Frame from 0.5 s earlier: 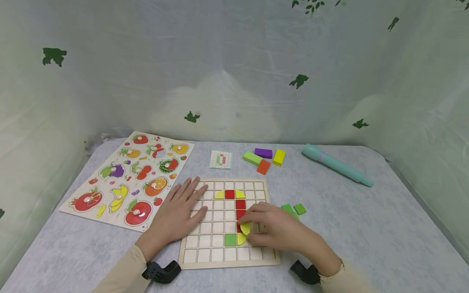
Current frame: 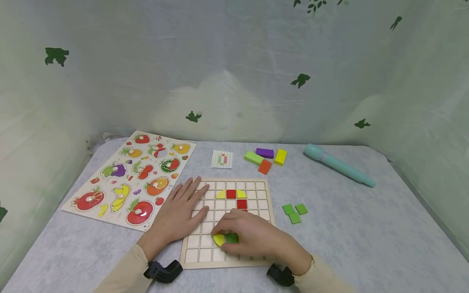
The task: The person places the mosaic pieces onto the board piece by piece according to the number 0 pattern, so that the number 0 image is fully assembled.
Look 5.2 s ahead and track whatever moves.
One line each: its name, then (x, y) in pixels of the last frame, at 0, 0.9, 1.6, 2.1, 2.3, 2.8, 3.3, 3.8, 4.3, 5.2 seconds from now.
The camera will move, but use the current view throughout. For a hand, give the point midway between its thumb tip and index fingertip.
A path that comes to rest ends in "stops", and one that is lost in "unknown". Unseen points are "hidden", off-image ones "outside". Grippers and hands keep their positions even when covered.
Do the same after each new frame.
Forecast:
green square mosaic piece: (288, 209) (288, 209) (288, 209) (288, 209) (290, 205) (283, 203) (259, 209) (225, 222) (219, 227) (219, 227)
right hand: (210, 242) (217, 236) (268, 208) (280, 207) (282, 205) (275, 206) (249, 211) (217, 224) (211, 229) (259, 216)

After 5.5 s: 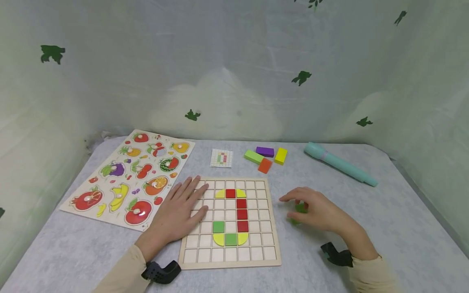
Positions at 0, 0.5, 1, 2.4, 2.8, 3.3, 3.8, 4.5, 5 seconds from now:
green square mosaic piece: (300, 208) (302, 208) (290, 202) (219, 214) stops
green square mosaic piece: (295, 221) (295, 221) (295, 221) (295, 221) (295, 221) hidden hidden (291, 213) (260, 203)
right hand: (277, 209) (292, 208) (280, 204) (210, 216) (212, 217) (245, 212) (274, 213) (282, 215) (251, 204)

